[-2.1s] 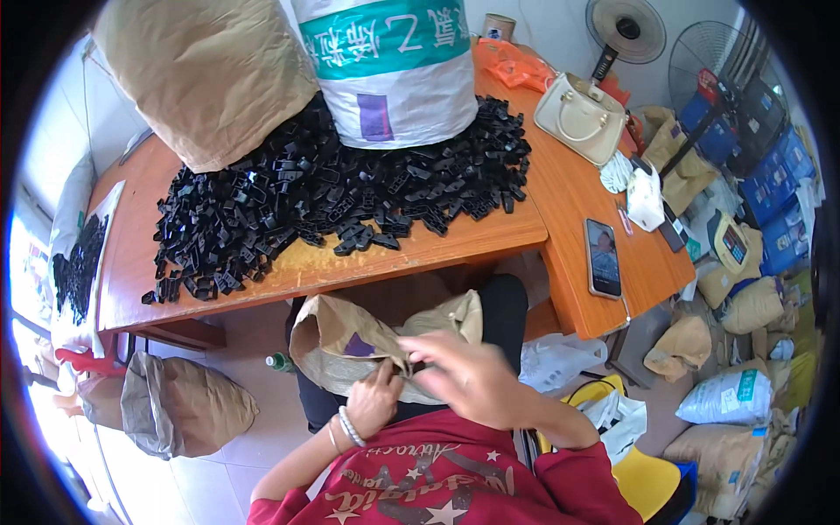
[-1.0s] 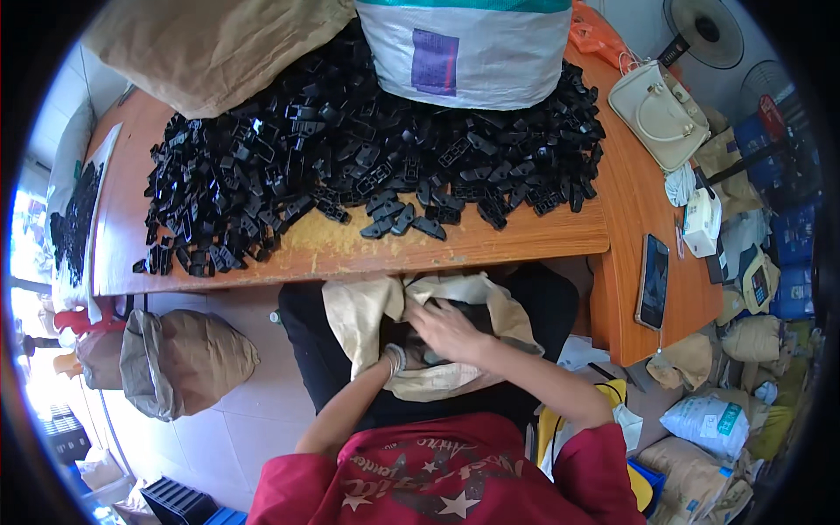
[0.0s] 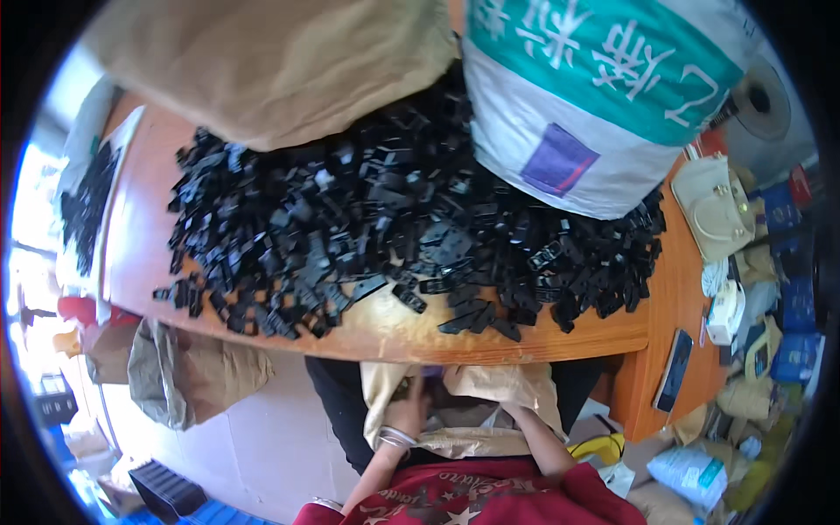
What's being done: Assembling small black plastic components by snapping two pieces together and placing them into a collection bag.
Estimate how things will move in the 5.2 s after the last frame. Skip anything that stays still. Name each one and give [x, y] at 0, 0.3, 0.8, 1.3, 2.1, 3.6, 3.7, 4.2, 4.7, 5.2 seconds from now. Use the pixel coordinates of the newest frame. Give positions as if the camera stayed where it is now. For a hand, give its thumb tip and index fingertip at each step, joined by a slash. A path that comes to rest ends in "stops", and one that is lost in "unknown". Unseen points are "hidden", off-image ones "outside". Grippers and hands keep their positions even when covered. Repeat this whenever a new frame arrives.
tan woven collection sack with purple label: [462, 409] [478, 395] [483, 403] stops
black plastic buckle frame: hidden hidden hidden hidden hidden hidden [421, 381] [446, 392] [470, 408] [469, 411]
black plastic lever insert: hidden hidden hidden hidden hidden [499, 335] [508, 336] [509, 379] [492, 413] [486, 406]
left hand: [422, 398]/[416, 377] [356, 408]/[366, 401] [188, 246]/[179, 224] [252, 247]/[230, 218] [198, 269]/[191, 252] [436, 383]/[410, 368] [439, 380]/[421, 356] [454, 406]/[455, 378] [480, 422]/[479, 394] [479, 418]/[481, 396]
right hand: [491, 388]/[495, 374] [450, 413]/[444, 401] [239, 352]/[222, 336] [269, 342]/[253, 323] [282, 344]/[259, 320] [497, 344]/[504, 332] [510, 346]/[510, 336] [516, 392]/[509, 370] [491, 422]/[494, 399] [484, 418]/[492, 387]

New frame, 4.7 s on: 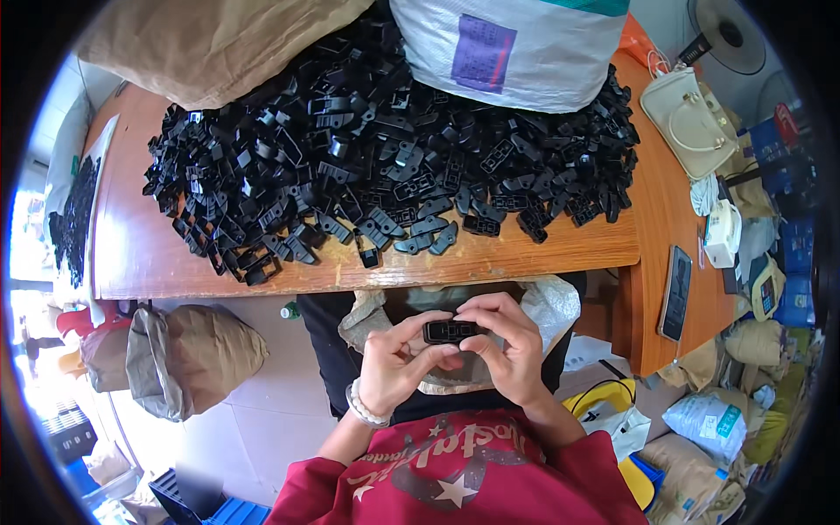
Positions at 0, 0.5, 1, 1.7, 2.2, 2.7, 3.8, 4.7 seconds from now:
black plastic buckle frame: [369, 253] [369, 253] [363, 262] [350, 256] [373, 257] [348, 265] [387, 272] [410, 312]
black plastic lever insert: [444, 239] [444, 239] [444, 240] [443, 245] [421, 255] [399, 266] [430, 262] [424, 309]
left hand: [452, 347]/[448, 315] [450, 343]/[444, 311] [386, 257]/[361, 257] [354, 252]/[343, 263] [372, 263]/[366, 257] [370, 276]/[359, 271] [394, 288]/[381, 264] [423, 326]/[419, 294]
right hand: [461, 341]/[461, 315] [457, 343]/[458, 302] [460, 248]/[452, 228] [436, 271]/[443, 251] [406, 300]/[395, 274] [406, 280]/[400, 253] [432, 275]/[442, 256] [437, 322]/[432, 300]

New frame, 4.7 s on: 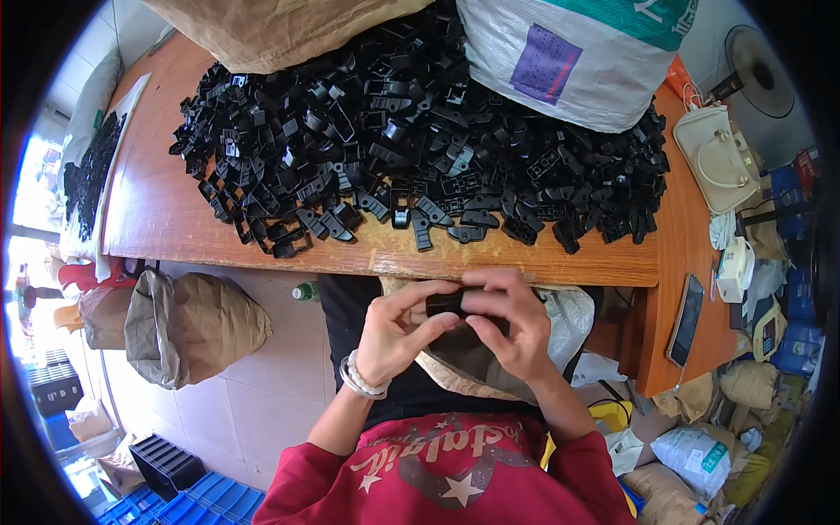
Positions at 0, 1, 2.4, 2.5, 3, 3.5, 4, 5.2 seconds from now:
black plastic buckle frame: [421, 232] [416, 262] hidden hidden hidden hidden hidden hidden
black plastic lever insert: [466, 234] [468, 254] hidden hidden hidden hidden hidden hidden
black plastic buckle frame: [400, 214] [400, 214] [398, 214] [406, 225] [443, 287] [443, 291] hidden hidden
black plastic lever insert: [479, 219] [479, 219] [470, 229] [471, 228] [469, 283] [465, 284] hidden hidden
black plastic buckle frame: hidden hidden hidden hidden [333, 227] [333, 227] [339, 232] [373, 266]
left hand: [451, 320]/[450, 288] [429, 263]/[413, 256] [406, 234]/[400, 232] [405, 244]/[400, 239] [452, 306]/[451, 268] [454, 305]/[452, 269] [355, 241]/[342, 221] [383, 276]/[364, 260]
right hand: [466, 318]/[466, 295] [473, 262]/[483, 248] [478, 234]/[484, 216] [477, 236]/[479, 217] [467, 294]/[473, 265] [468, 297]/[471, 269] [452, 226]/[451, 214] [451, 258]/[456, 246]

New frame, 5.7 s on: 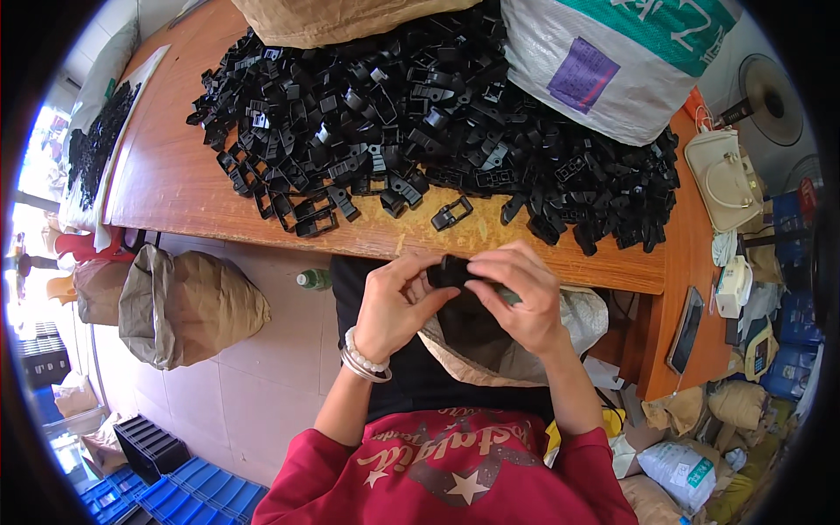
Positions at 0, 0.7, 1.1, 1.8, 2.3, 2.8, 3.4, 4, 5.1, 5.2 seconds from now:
black plastic lever insert: [461, 268] [477, 248] [461, 280] hidden hidden hidden hidden hidden hidden hidden
black plastic buckle frame: [451, 213] [451, 213] [451, 213] [455, 211] [444, 247] [470, 269] [486, 295] hidden hidden hidden
black plastic lever insert: hidden hidden hidden hidden [523, 230] [486, 279] [503, 298] hidden hidden hidden
black plastic buckle frame: hidden hidden hidden hidden hidden hidden hidden [407, 230] [481, 269] [480, 271]
black plastic lever insert: [512, 209] [512, 209] [512, 209] [512, 209] [512, 209] [512, 209] [512, 209] [509, 213] [508, 271] [506, 273]
left hand: [448, 292]/[437, 264] [444, 289]/[435, 264] [454, 295]/[453, 264] [453, 235]/[455, 210] [441, 261]/[446, 241] [472, 290]/[473, 269] [486, 305]/[491, 275] [419, 233]/[397, 222] [483, 287]/[480, 256] [483, 288]/[479, 256]
right hand: [476, 280]/[480, 263] [485, 260]/[483, 239] [472, 293]/[465, 267] [526, 279]/[530, 267] [522, 247]/[536, 236] [498, 293]/[505, 268] [508, 307]/[508, 283] [520, 227]/[512, 209] [500, 281]/[515, 264] [501, 283]/[513, 264]

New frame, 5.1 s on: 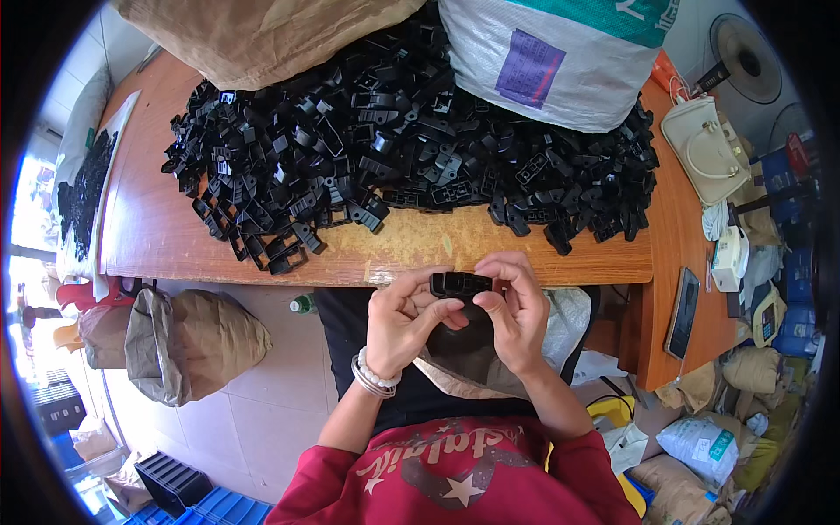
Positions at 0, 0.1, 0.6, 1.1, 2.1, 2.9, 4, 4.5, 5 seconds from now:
black plastic buckle frame: [365, 218] [365, 218] [365, 218] [365, 218] [396, 267] [420, 292] hidden hidden hidden
black plastic lever insert: hidden hidden hidden hidden [409, 255] [438, 292] hidden hidden hidden
black plastic buckle frame: hidden hidden hidden hidden [362, 225] [362, 225] [405, 274] hidden hidden
black plastic lever insert: hidden hidden hidden hidden hidden hidden [467, 199] [467, 199] [418, 212]
left hand: [453, 303]/[447, 271] [452, 304]/[446, 271] [450, 314]/[447, 271] [393, 254]/[382, 230] [412, 281]/[397, 244] [407, 284]/[394, 254] [420, 291]/[414, 260] [387, 228]/[387, 204] [387, 231]/[364, 221]
right hand: [467, 296]/[481, 276] [468, 297]/[479, 276] [457, 313]/[463, 289] [471, 289]/[467, 277] [419, 266]/[417, 243] [442, 290]/[435, 268] [433, 283]/[423, 254] [441, 271]/[435, 260] [419, 226]/[426, 204]

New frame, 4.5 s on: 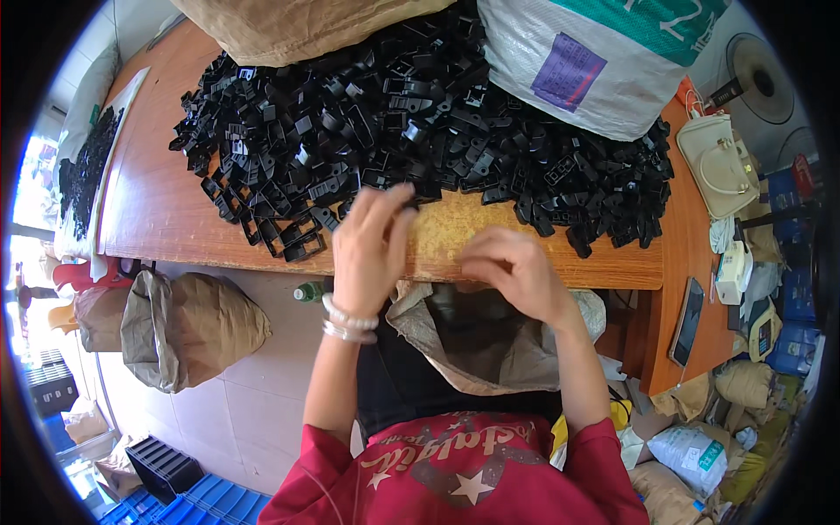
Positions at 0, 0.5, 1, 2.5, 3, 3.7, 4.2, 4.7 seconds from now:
black plastic buckle frame: hidden [402, 210] [426, 247] hidden hidden hidden hidden hidden
black plastic lever insert: [496, 196] [442, 205] [456, 231] hidden hidden hidden hidden hidden
black plastic buckle frame: [303, 247] [303, 247] [303, 247] [366, 252] [452, 276] [451, 297] hidden hidden
black plastic lever insert: hidden hidden hidden [532, 226] [482, 265] [471, 294] hidden hidden
black plastic buckle frame: [325, 219] [325, 219] [325, 219] [325, 219] [325, 219] [325, 219] [383, 249] [393, 249]
black plastic lever insert: hidden hidden hidden hidden [513, 207] [513, 207] [508, 207] [499, 230]
left hand: [411, 220]/[413, 195] [410, 224]/[387, 211] [433, 255]/[418, 222] [369, 267]/[365, 255] [452, 295]/[441, 266] [438, 291]/[438, 263] [379, 248]/[379, 232] [401, 260]/[392, 245]
right hand: [465, 267]/[458, 256] [441, 219]/[450, 198] [459, 247]/[463, 217] [526, 240]/[542, 227] [485, 280]/[499, 269] [478, 304]/[475, 280] [518, 216]/[521, 200] [506, 241]/[501, 220]

